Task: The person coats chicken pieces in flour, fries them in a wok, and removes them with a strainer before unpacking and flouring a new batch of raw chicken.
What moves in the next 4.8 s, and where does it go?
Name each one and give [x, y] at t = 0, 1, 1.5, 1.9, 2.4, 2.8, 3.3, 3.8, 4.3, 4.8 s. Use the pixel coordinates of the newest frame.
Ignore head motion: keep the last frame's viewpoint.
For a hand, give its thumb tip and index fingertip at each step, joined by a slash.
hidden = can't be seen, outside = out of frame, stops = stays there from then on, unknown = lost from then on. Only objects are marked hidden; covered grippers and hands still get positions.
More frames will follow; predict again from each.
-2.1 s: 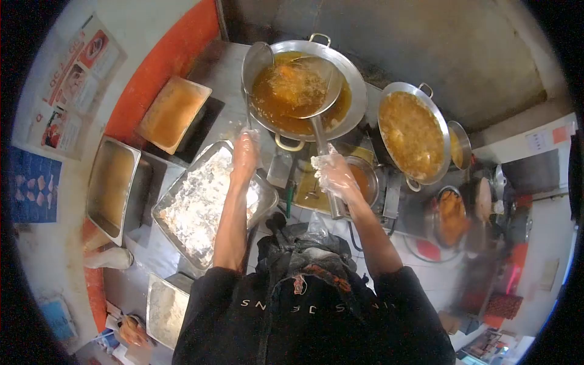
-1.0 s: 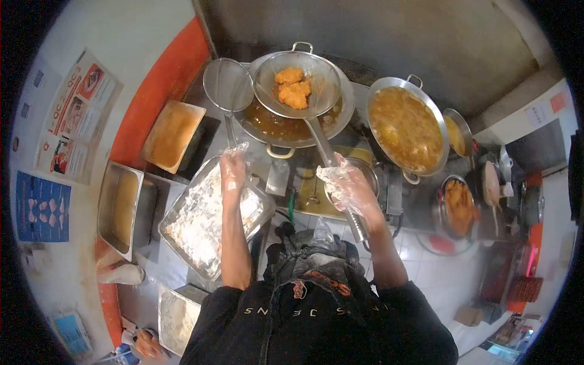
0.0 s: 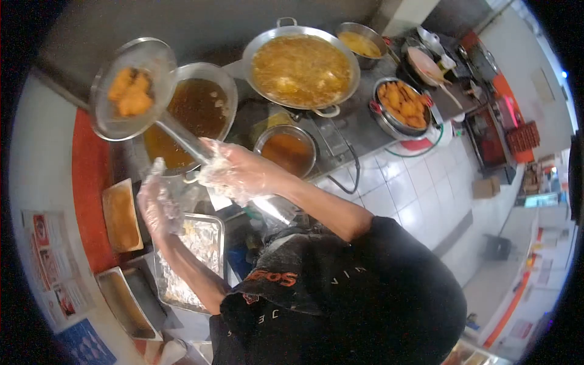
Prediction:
large mesh strainer with thick steel handle: [135, 89] [131, 70] [138, 76] [158, 103] [122, 56] [178, 122] [193, 98] [420, 64] [449, 90] [452, 87]
small fine-mesh skimmer: [146, 151] [147, 143] [149, 145] [158, 152] [139, 112] [161, 136] [172, 121] [398, 59] [403, 80] [399, 75]
bunch of fried chicken pieces: [131, 92] [130, 69] [139, 78] [159, 105] [123, 50] [180, 122] [184, 107] [391, 62] [421, 94] [419, 95]
left hand: [157, 170]/[163, 167] [161, 164]/[165, 156] [158, 167]/[167, 162] [180, 182]/[187, 177] [148, 163]/[153, 151] [185, 190]/[190, 189] [196, 184]/[198, 178] [395, 122]/[393, 126] [412, 133]/[411, 135] [406, 135]/[404, 137]
right hand: [206, 179]/[204, 144] [220, 177]/[219, 165] [221, 180]/[236, 187] [233, 191]/[232, 187] [219, 180]/[212, 157] [243, 198]/[247, 199] [274, 192]/[269, 185] [442, 154]/[431, 156] [459, 156]/[458, 157] [464, 152]/[464, 147]

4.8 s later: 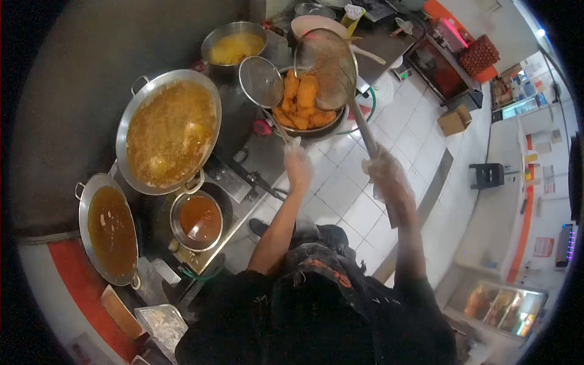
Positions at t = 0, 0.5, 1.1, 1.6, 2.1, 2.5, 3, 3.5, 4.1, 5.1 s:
large mesh strainer with thick steel handle: [325, 70] [365, 73] [249, 10] [238, 34] [252, 59] [325, 67] [293, 86] [292, 88] [286, 101] [286, 101]
small fine-mesh skimmer: [261, 82] [265, 67] [227, 87] [187, 128] [138, 232] [146, 226] [183, 185] [209, 145] [188, 162] [127, 273]
left hand: [299, 154]/[297, 156] [288, 138]/[288, 138] [271, 167]/[271, 160] [256, 218]/[253, 210] [241, 294]/[243, 287] [229, 302]/[230, 294] [255, 274]/[255, 265] [269, 245]/[268, 240] [256, 266]/[255, 259] [200, 331]/[213, 326]
right hand: [372, 166]/[375, 152] [392, 169]/[391, 166] [306, 75]/[305, 51] [270, 69]/[262, 72] [322, 140]/[320, 139] [362, 167]/[360, 153] [367, 136]/[368, 129] [360, 135]/[368, 131] [358, 138]/[369, 116] [209, 319]/[202, 308]

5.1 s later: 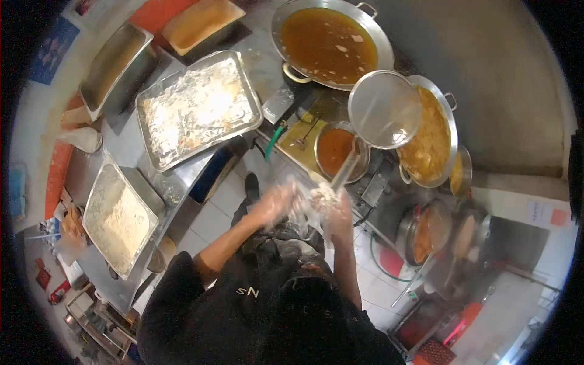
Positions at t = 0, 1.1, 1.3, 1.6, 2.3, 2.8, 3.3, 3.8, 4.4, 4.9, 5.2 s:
small fine-mesh skimmer: [384, 109] [379, 30] [385, 32] [366, 47] [329, 33] [334, 38] [398, 46] [361, 55] [339, 50] [341, 55] [381, 48]
floury foil-lined tray: [198, 109] [198, 109] [198, 109] [197, 107] [194, 116] [193, 116] [195, 118] [197, 118] [199, 120] stops
left hand: [294, 185]/[294, 197] [265, 151]/[261, 148] [235, 138]/[241, 137] [217, 139]/[220, 137] [195, 162]/[196, 162] [201, 177]/[209, 177] [215, 171]/[224, 168] [213, 173]/[222, 169] [211, 171]/[219, 167] [209, 174]/[216, 168] [205, 183]/[211, 174]
right hand: [322, 201]/[324, 187] [397, 86]/[400, 86] [397, 84]/[398, 84] [370, 93]/[371, 97] [333, 76]/[335, 86] [349, 89]/[348, 94] [398, 89]/[398, 90] [363, 101]/[365, 104] [347, 98]/[348, 100] [359, 105]/[356, 110] [381, 95]/[379, 97]

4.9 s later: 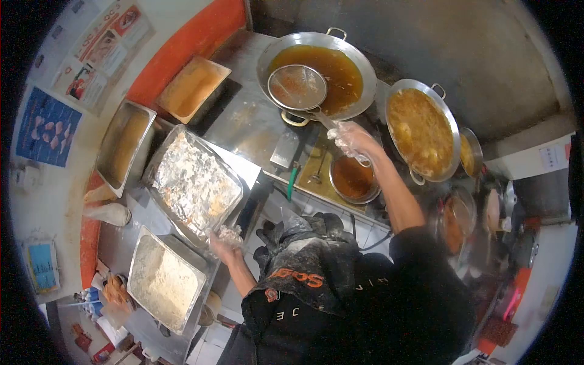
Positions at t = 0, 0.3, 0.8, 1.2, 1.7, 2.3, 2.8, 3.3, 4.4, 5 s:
small fine-mesh skimmer: [297, 88] [338, 63] [345, 68] [307, 68] [291, 75] [301, 80] [366, 58] [318, 81] [289, 87] [315, 102]
left hand: [210, 230]/[217, 224] [210, 237]/[215, 229] [205, 254]/[212, 248] [201, 262]/[208, 258] [198, 258]/[196, 253] [200, 244]/[206, 242] [205, 250]/[210, 245] [203, 248]/[210, 245] [208, 237]/[214, 242] [217, 249]/[224, 250]
right hand: [333, 132]/[333, 137] [357, 112]/[356, 115] [350, 112]/[353, 112] [319, 111]/[321, 110] [307, 119]/[311, 123] [336, 128]/[339, 133] [377, 102]/[379, 101] [344, 125]/[346, 128] [308, 138]/[311, 142] [334, 161]/[337, 165]

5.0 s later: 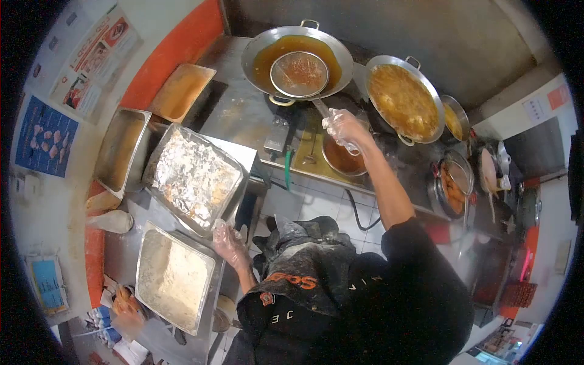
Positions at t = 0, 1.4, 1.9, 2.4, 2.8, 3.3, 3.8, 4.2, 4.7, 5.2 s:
small fine-mesh skimmer: [299, 75] [366, 150] [352, 150] stops
left hand: [222, 225]/[229, 226] [243, 228]/[246, 228] [226, 248]/[230, 247] [223, 244]/[228, 248] [193, 246]/[198, 247] [71, 255]/[66, 251] unknown
right hand: [325, 123]/[328, 127] [376, 199]/[372, 202] [389, 192]/[390, 191] [379, 190]/[387, 189] [383, 193]/[383, 190] [280, 172]/[277, 167] [86, 158]/[86, 152] [74, 154]/[74, 148] stops

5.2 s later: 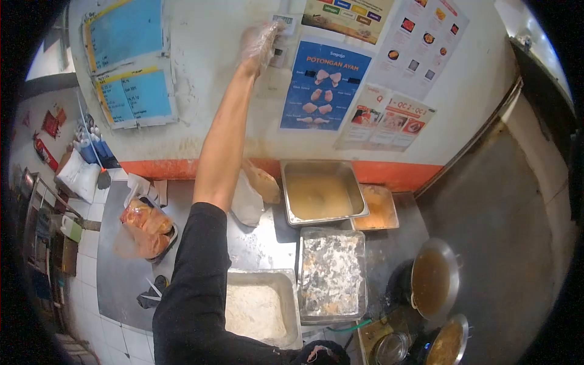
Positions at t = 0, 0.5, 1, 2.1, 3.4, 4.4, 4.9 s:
plastic bag of raw chicken: [144, 233] [144, 233] [144, 233] [144, 233] [144, 237] [214, 302] [208, 301]
left hand: [278, 23]/[283, 29] [269, 28]/[276, 27] [258, 26]/[264, 27] [317, 240]/[298, 237] [119, 258]/[120, 251] [184, 292]/[188, 283] [179, 288]/[185, 285]
right hand: [337, 165]/[342, 159] [338, 165]/[343, 159] [338, 164]/[343, 158] [365, 321]/[369, 310] [120, 233]/[126, 223] [218, 329]/[221, 298] [203, 322]/[205, 293]

